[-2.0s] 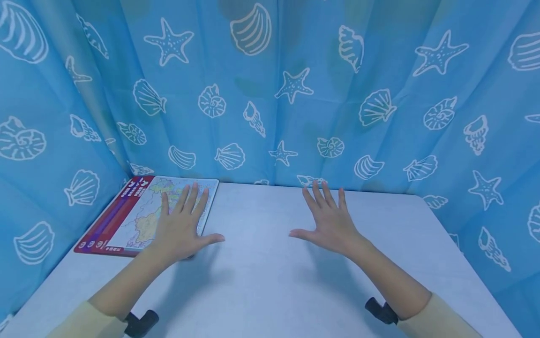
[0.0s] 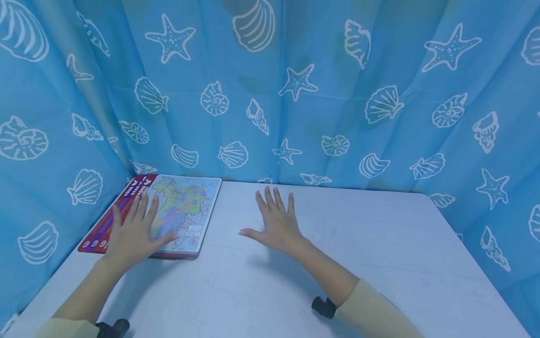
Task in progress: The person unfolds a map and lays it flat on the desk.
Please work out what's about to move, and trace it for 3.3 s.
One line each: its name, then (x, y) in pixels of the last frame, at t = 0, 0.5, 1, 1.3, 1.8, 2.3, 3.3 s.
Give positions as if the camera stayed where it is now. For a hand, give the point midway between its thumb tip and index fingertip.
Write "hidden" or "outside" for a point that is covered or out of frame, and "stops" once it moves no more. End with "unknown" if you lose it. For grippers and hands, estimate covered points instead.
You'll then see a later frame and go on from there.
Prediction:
left hand: (175, 214) (157, 213) (146, 213) (141, 217) (139, 223) (136, 225) (135, 226)

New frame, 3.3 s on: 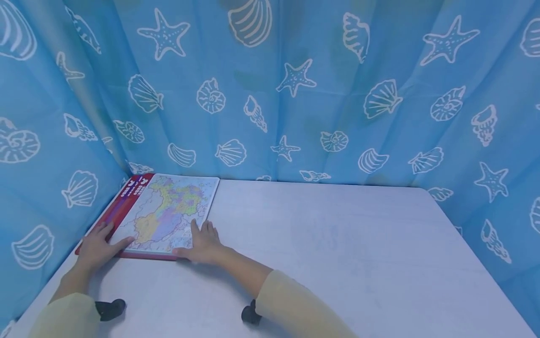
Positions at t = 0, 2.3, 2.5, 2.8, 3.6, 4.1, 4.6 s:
red-bordered folding China map: (163, 213) (172, 211) (175, 210) (179, 204) (211, 198) (235, 199) (253, 204)
left hand: (133, 227) (136, 223) (138, 223) (144, 220) (171, 210) (194, 209) (214, 214)
right hand: (191, 232) (210, 221) (213, 220) (218, 215) (250, 212) (270, 214) (289, 219)

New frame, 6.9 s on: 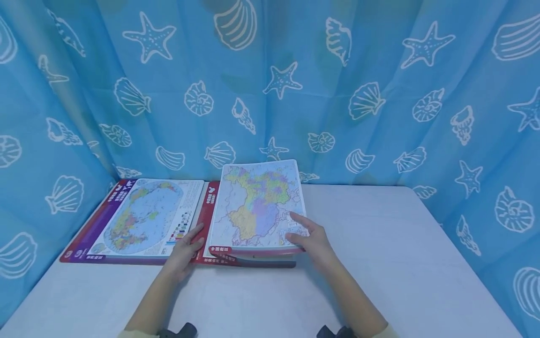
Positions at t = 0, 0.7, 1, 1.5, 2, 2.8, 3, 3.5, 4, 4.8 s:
red-bordered folding China map: (255, 210) (267, 206) (271, 204) (279, 203) (287, 202) (301, 193) (306, 193) (316, 196) (327, 203) (331, 215)
right hand: (292, 222) (310, 213) (317, 209) (331, 204) (351, 201) (391, 193) (403, 193) (429, 195) (444, 205) (457, 231)

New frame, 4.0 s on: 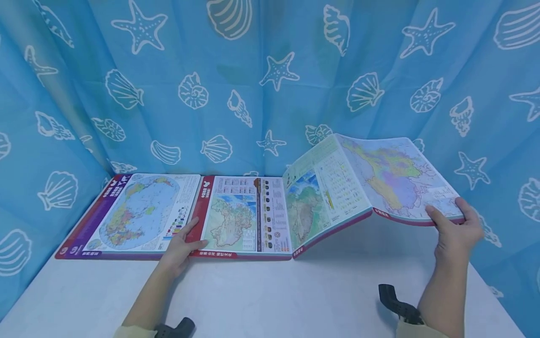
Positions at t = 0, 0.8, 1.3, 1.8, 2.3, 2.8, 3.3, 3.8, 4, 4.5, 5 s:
red-bordered folding China map: (325, 197) (329, 210) (328, 215) stops
left hand: (209, 224) (207, 223) (206, 223) (205, 224) (193, 220) (173, 206) (131, 203) (100, 211) (95, 216) (89, 230) (101, 232)
right hand: (442, 199) (454, 224) (448, 231) stops

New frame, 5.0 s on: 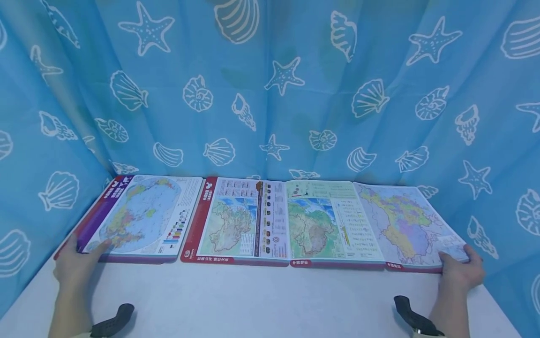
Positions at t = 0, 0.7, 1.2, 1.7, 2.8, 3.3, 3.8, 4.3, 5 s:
right hand: (452, 244) (456, 246) (458, 242) (448, 226) (377, 197) (340, 186) (305, 184) (274, 187) (230, 195)

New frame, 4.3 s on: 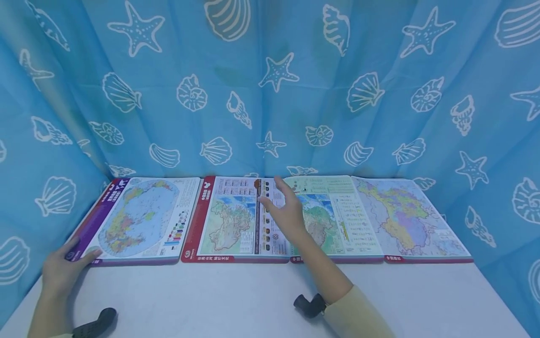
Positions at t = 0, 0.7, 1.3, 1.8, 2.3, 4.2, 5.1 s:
right hand: (272, 185) (228, 194) (201, 211) (190, 223) (183, 232) (181, 231) (177, 236)

